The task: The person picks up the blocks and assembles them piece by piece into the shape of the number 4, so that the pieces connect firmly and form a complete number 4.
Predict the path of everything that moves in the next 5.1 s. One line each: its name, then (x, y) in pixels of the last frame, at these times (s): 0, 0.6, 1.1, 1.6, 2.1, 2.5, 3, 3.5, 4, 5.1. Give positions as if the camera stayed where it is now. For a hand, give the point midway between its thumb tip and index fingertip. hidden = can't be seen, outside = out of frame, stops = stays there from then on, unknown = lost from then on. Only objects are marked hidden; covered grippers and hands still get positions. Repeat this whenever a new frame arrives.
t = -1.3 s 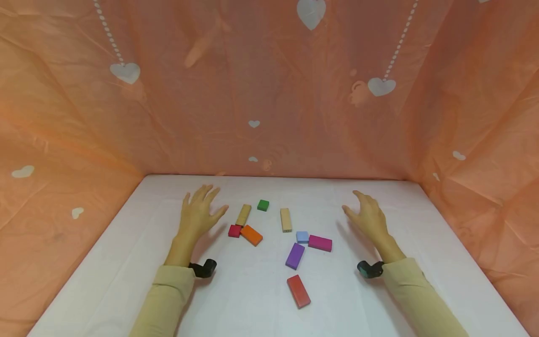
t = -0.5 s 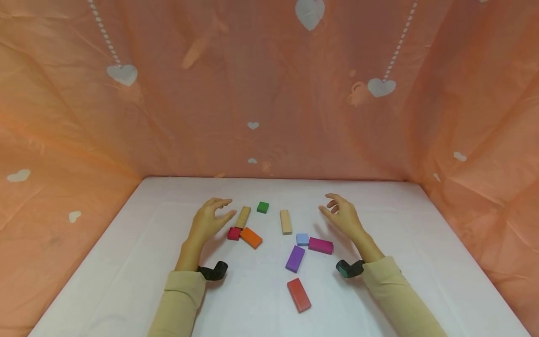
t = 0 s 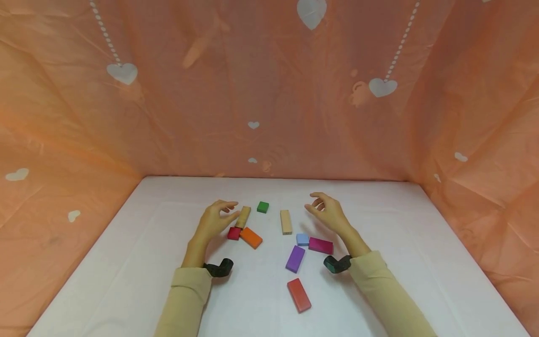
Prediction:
left hand: (235, 209) (237, 207) (238, 210) (239, 213) (239, 216) (238, 217) (239, 218) (240, 219) (242, 220) (245, 221)
right hand: (305, 201) (289, 202) (280, 203) (274, 204) (269, 205) (266, 205) stops

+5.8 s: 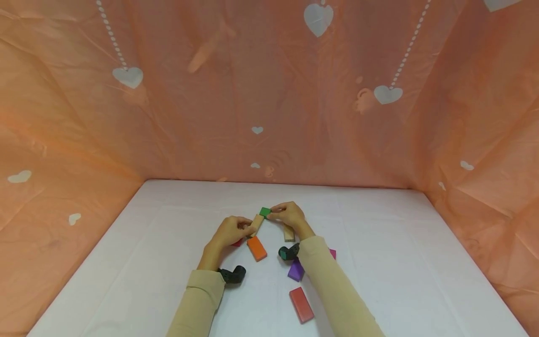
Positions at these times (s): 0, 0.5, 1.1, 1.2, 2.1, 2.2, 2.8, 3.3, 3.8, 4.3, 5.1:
left hand: (250, 227) (253, 228) (254, 228) (254, 228) (246, 229) (243, 229) (234, 233) (233, 238) (233, 240) (236, 241) (240, 243)
right hand: (266, 213) (266, 213) (266, 213) (266, 213) (272, 210) (272, 210) (272, 224) (269, 236) (266, 244) (263, 248) (260, 252)

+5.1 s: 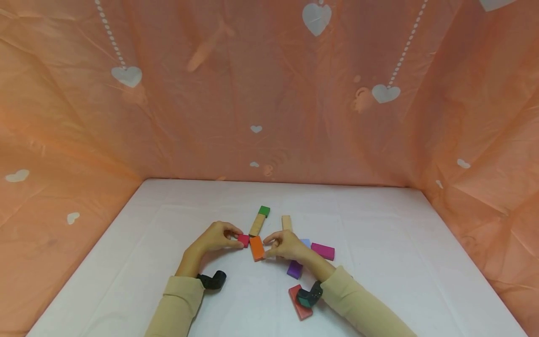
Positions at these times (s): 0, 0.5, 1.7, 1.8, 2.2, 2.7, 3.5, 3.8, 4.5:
orange rectangular block: (257, 248) (258, 249) (263, 249) (263, 249) (263, 249) (267, 246) stops
right hand: (259, 250) (258, 251) (261, 251) (261, 251) (260, 251) (268, 250) (272, 246) stops

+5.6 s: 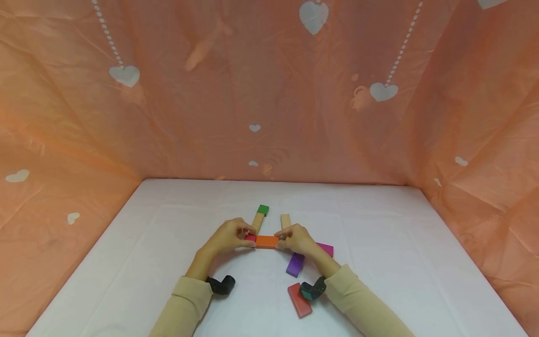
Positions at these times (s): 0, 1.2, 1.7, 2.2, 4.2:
right hand: (271, 242) (296, 238) (303, 241) (305, 243) (296, 244)

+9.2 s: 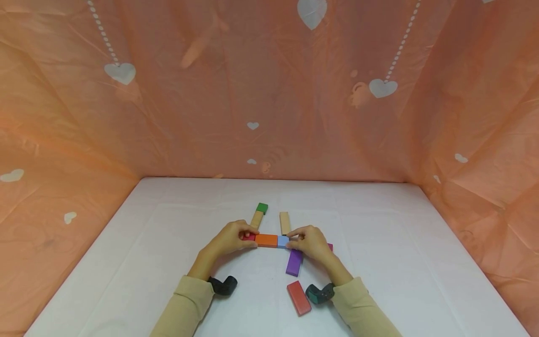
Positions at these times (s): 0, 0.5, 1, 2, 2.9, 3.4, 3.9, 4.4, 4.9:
magenta rectangular block: (330, 247) (330, 247) (330, 247) (330, 247) (330, 247) (318, 248) stops
right hand: (283, 242) (283, 241) (282, 241) (306, 236) (322, 245) (325, 249) stops

